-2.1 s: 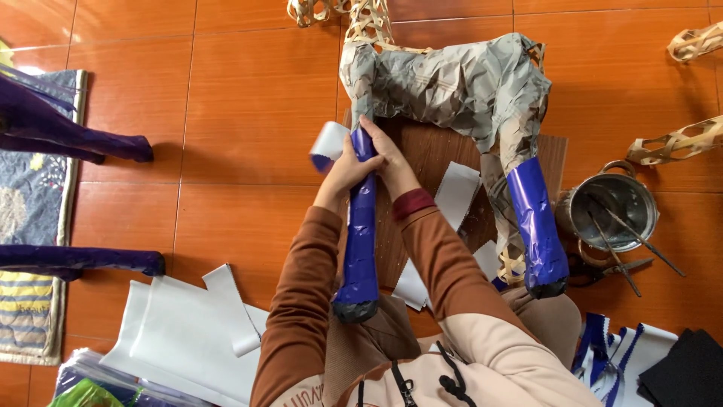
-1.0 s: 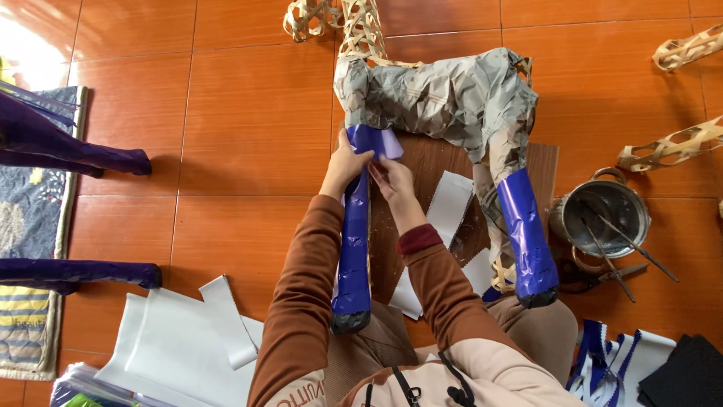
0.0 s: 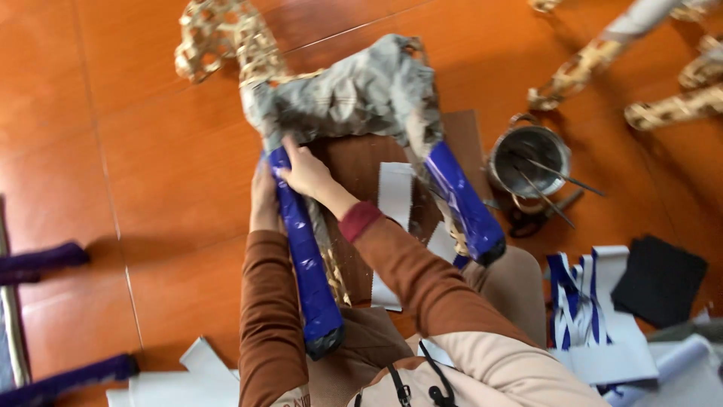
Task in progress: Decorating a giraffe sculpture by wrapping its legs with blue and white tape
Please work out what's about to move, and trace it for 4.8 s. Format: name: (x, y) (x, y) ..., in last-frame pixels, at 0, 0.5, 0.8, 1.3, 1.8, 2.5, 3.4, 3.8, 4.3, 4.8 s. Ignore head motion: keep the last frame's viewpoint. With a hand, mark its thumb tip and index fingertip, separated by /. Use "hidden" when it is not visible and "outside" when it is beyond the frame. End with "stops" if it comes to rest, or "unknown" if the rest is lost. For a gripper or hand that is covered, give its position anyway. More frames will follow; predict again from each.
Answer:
woven bamboo giraffe with grey paper body: (345, 99) (342, 95) (343, 94) (355, 101) (352, 108) (353, 106) (345, 119) (340, 121) (324, 140) (317, 134)
thin glue stick: (544, 197) (535, 162) (518, 172) (484, 185) (272, 184) (272, 184) (514, 186) hidden hidden hidden
left hand: (266, 156)/(269, 149) (258, 157)/(270, 167) (258, 158)/(271, 170) (247, 157)/(279, 146) (242, 171)/(275, 155) (244, 168)/(276, 153) (291, 168)/(272, 158) (290, 166)/(270, 144) (302, 164)/(266, 137) (301, 272)/(280, 269)
right hand: (281, 169)/(287, 141) (538, 187)/(541, 176) (532, 201)/(529, 193) (488, 185)/(481, 168) (315, 187)/(308, 182) (293, 192)/(298, 198) (520, 194)/(523, 184) (494, 173)/(496, 153) (317, 284)/(300, 291) (290, 243)/(288, 236)

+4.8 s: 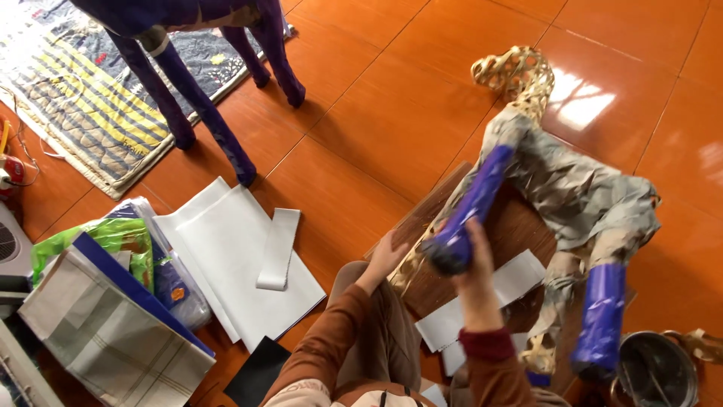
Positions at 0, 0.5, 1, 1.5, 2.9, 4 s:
woven bamboo giraffe with grey paper body: (565, 187) (581, 183) (555, 137) (471, 42) (473, 131) (473, 131)
left hand: (410, 245)/(397, 229) (431, 247)/(435, 263) (395, 209)/(429, 204) (461, 204)/(458, 154) (437, 329)/(438, 327) (431, 314)/(430, 315)
right hand: (470, 221)/(462, 217) (562, 199)/(533, 201) (602, 202)/(546, 183) (530, 281)/(506, 239) outside outside

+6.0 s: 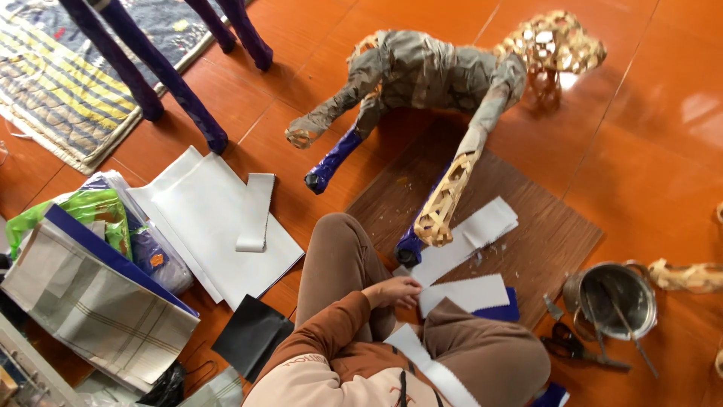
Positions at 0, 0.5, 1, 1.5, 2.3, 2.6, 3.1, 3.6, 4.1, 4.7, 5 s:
black paper square: hidden (455, 294) (455, 278) (485, 288) (481, 301) (486, 303) (482, 306) (479, 307) (466, 318) stops
black paper square: hidden (467, 291) (469, 277) (498, 288) (501, 302) (506, 304) (502, 308) (501, 311) (490, 322) stops
left hand: (421, 288)/(420, 284) (426, 286)/(421, 272) (427, 265)/(433, 261) (461, 289)/(461, 266) (478, 303)/(491, 293) (481, 301)/(491, 290) (467, 297)/(479, 293) (464, 290)/(475, 275) (474, 301)/(484, 290) (468, 293)/(471, 290) (465, 292)/(465, 288)

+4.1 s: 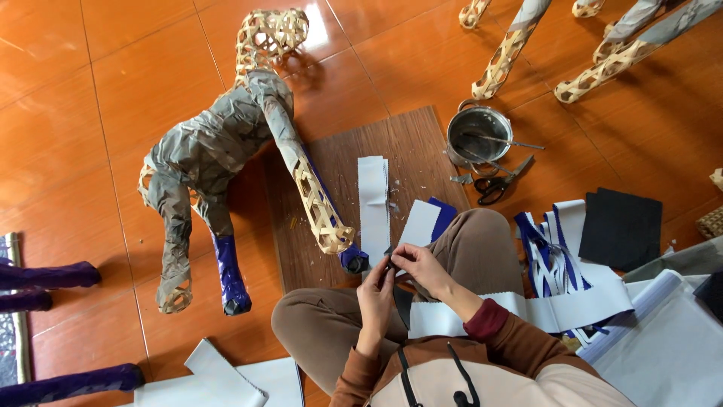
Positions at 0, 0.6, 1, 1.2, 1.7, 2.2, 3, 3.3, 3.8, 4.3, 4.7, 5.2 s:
black paper square: (398, 288) (399, 280) (400, 284) (398, 283) (400, 282) (396, 268) (398, 266) (398, 269) (403, 270) (395, 265) (392, 272) (408, 268)
black paper square: (399, 288) (403, 284) (404, 288) (401, 285) (401, 281) (387, 264) (392, 262) (393, 266) (401, 267) (500, 208) (671, 262) (654, 281)
left hand: (390, 271)/(388, 256) (383, 269)/(384, 262) (382, 269)/(381, 264) (387, 270)/(387, 264) (381, 262)/(387, 260) (382, 256)/(388, 253) (385, 255)/(390, 255) (387, 256)/(392, 256) (387, 255)/(392, 258) (364, 258)/(370, 262) stops
right hand: (387, 259)/(388, 262) (392, 262)/(391, 267) (392, 262)/(390, 266) (389, 261)/(390, 264) (390, 265)/(391, 260) (390, 262)/(391, 254) (391, 263)/(392, 256) (392, 258)/(393, 257) (394, 261)/(394, 259) (551, 233)/(553, 227) (629, 259)/(622, 262) (486, 226)/(479, 220)

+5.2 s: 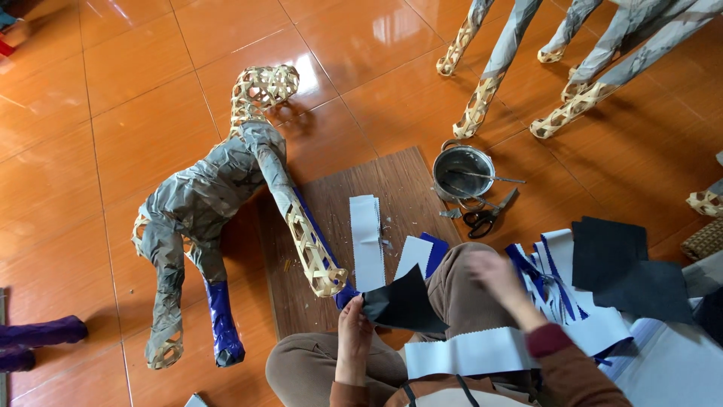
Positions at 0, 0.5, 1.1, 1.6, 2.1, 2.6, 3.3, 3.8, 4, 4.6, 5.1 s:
woven bamboo giraffe with grey paper body: (212, 187) (212, 187) (212, 187) (212, 187) (212, 187) (212, 187) (212, 187) (212, 187) (212, 187) (231, 192) (234, 191)
black paper square: (404, 303) (379, 312) (364, 298) (361, 291) (336, 284) (337, 280) (351, 275) (336, 280) (335, 281) (341, 287) (351, 289)
left hand: (356, 297)/(363, 298) (322, 306)/(335, 296) (318, 298)/(319, 289) (321, 296)/(339, 288) (306, 304)/(328, 283) (351, 284)/(345, 277) (339, 285)/(338, 281) (341, 286)/(339, 281) (341, 285)/(338, 280) (339, 282)/(340, 279) (342, 279)/(345, 274)
right hand: (479, 261)/(472, 255) (396, 295)/(387, 281) (382, 276)/(383, 269) (387, 265)/(382, 239) (345, 287)/(350, 284) (349, 273)/(349, 265) (395, 271)/(386, 249) (340, 272)/(344, 268) (339, 270)/(343, 268) (340, 275)/(349, 273) (343, 278)/(349, 270)

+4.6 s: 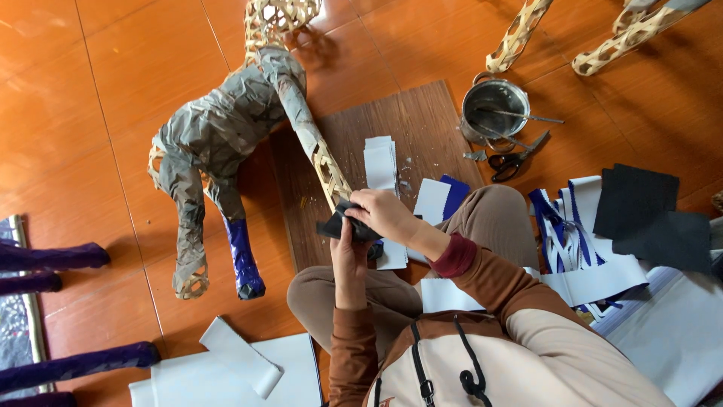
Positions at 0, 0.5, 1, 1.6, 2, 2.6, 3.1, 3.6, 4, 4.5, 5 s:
woven bamboo giraffe with grey paper body: (226, 115) (229, 116) (231, 119) (234, 123) (237, 121) (229, 124) (237, 129) (240, 132) (230, 139) (207, 153) (182, 170)
black paper square: (348, 225) (358, 227) (361, 229) (366, 232) (366, 232) (380, 222) (389, 217) (383, 216) (378, 217) (372, 233) (365, 241)
left hand: (345, 221)/(346, 218) (349, 218)/(351, 213) (347, 217)/(345, 208) (342, 210)/(334, 201) (347, 210)/(339, 197) (352, 207)/(342, 195) (364, 204)/(353, 192) (369, 204)/(359, 193) (366, 203)/(357, 193) (352, 204)/(357, 203) (347, 212)/(313, 199)
right hand: (348, 211)/(357, 210) (351, 215)/(357, 207) (350, 217)/(356, 205) (347, 214)/(355, 207) (348, 213)/(355, 207) (391, 185)/(384, 178) (377, 235)/(368, 221) (377, 208)/(380, 201) (372, 204)/(397, 176) (351, 209)/(361, 185) (338, 226)/(345, 196)

